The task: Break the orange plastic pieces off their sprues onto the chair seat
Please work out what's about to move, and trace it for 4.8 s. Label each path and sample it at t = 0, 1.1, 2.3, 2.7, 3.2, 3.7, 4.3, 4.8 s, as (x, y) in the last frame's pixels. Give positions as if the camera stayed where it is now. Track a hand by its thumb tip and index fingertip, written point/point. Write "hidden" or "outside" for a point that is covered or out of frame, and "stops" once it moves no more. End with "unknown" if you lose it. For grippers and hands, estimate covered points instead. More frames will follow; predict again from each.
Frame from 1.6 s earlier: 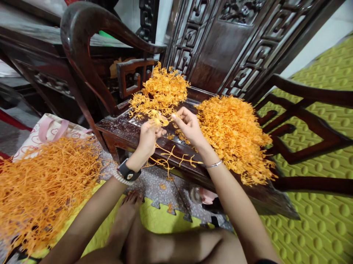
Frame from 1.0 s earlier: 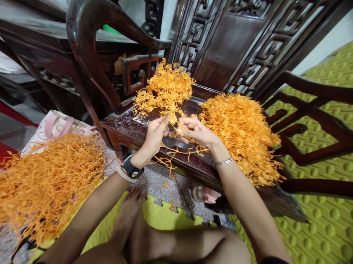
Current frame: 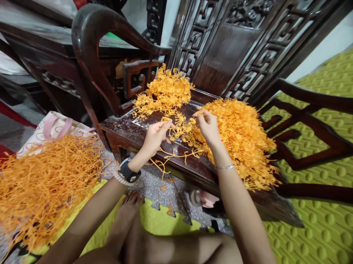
orange plastic sprue with pieces: (170, 150) (169, 152) (169, 152) (165, 153) (164, 157) (165, 156) (167, 158) (167, 159)
left hand: (172, 122)/(175, 128) (165, 117)/(166, 127) (167, 127)/(167, 139) (158, 131)/(158, 147) (169, 123)/(158, 136) (177, 123)/(175, 130) (177, 125)/(171, 135) (178, 128)/(171, 140)
right hand: (196, 113)/(193, 116) (172, 128)/(176, 130) (177, 122)/(177, 128) (177, 123)/(176, 129) (193, 119)/(191, 110) (186, 124)/(181, 122) (182, 117)/(174, 118) (189, 114)/(182, 119)

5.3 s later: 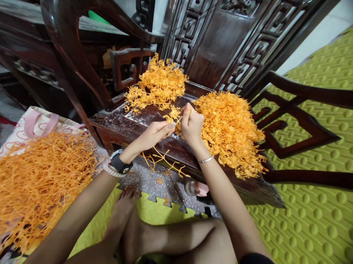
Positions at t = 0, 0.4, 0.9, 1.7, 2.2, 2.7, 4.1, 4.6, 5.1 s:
left hand: (176, 125)/(167, 137) (176, 125)/(166, 137) (175, 126)/(167, 136) (165, 121)/(160, 133) (167, 122)/(162, 134) (170, 123)/(165, 134) (176, 123)/(166, 137) (177, 122)/(162, 135) (169, 121)/(159, 135)
right hand: (186, 105)/(178, 113) (188, 105)/(177, 115) (189, 104)/(176, 116) (184, 108)/(188, 118) (183, 114)/(183, 117) (166, 117)/(165, 118) (175, 112)/(175, 117) (190, 96)/(190, 102) (196, 112)/(193, 116)

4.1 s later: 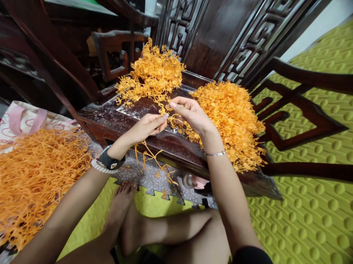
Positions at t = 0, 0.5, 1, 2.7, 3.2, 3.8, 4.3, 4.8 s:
left hand: (171, 115)/(161, 131) (172, 115)/(156, 130) (164, 114)/(153, 129) unknown
right hand: (170, 104)/(170, 109) (186, 86)/(187, 93) (194, 104)/(191, 109) (192, 106)/(189, 108) unknown

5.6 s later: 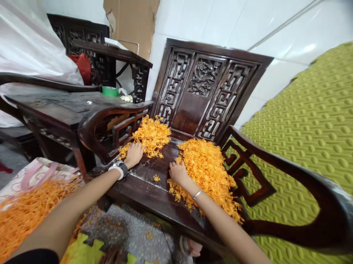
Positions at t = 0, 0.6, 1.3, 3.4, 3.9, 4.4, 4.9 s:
orange plastic sprue with pieces: hidden hidden (138, 140) hidden hidden (72, 186) (149, 261)
left hand: (143, 147)/(141, 147) (136, 139)/(137, 140) (145, 145)/(147, 145) unknown
right hand: (170, 170)/(169, 164) (161, 182)/(158, 173) (153, 145)/(154, 132) (159, 136)/(160, 126) (146, 132)/(148, 129) (139, 171)/(141, 145) (173, 231)/(178, 239)

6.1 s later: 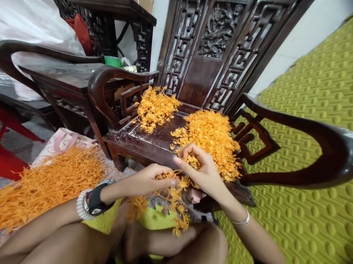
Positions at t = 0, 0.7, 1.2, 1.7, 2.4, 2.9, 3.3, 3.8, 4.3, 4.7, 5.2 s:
orange plastic sprue with pieces: (168, 189) (148, 151) (155, 156) (156, 161) (155, 157) (157, 155) (156, 157) stops
left hand: (179, 182)/(178, 180) (154, 128)/(157, 130) (162, 131)/(167, 136) (165, 140)/(158, 149) (154, 132)/(160, 134) (159, 138)/(161, 140) (161, 137)/(160, 142) (162, 137)/(158, 143) (160, 136)/(156, 144) (162, 136)/(157, 144) (159, 137)/(154, 145)
right hand: (176, 159)/(186, 163) (166, 132)/(163, 132) (166, 133)/(164, 132) (187, 122)/(183, 121) (198, 123)/(200, 124) (156, 142)/(156, 133) (160, 139)/(160, 140) (160, 139)/(161, 140) (164, 134)/(168, 135) (165, 132)/(170, 133) (195, 120)/(194, 121)

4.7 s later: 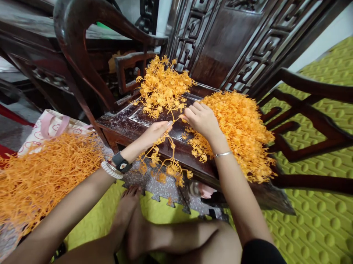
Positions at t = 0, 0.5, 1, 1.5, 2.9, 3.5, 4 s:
left hand: (176, 122)/(168, 133) (171, 123)/(164, 134) (172, 125)/(166, 134) (176, 128)/(168, 138) (174, 130)/(165, 139) (174, 135)/(167, 143) (175, 138)/(165, 144)
right hand: (178, 118)/(184, 119) (221, 101)/(216, 104) (187, 122)/(193, 128) (180, 114)/(173, 111) (197, 122)/(195, 118) (185, 111)/(181, 105) (195, 101)/(201, 121)

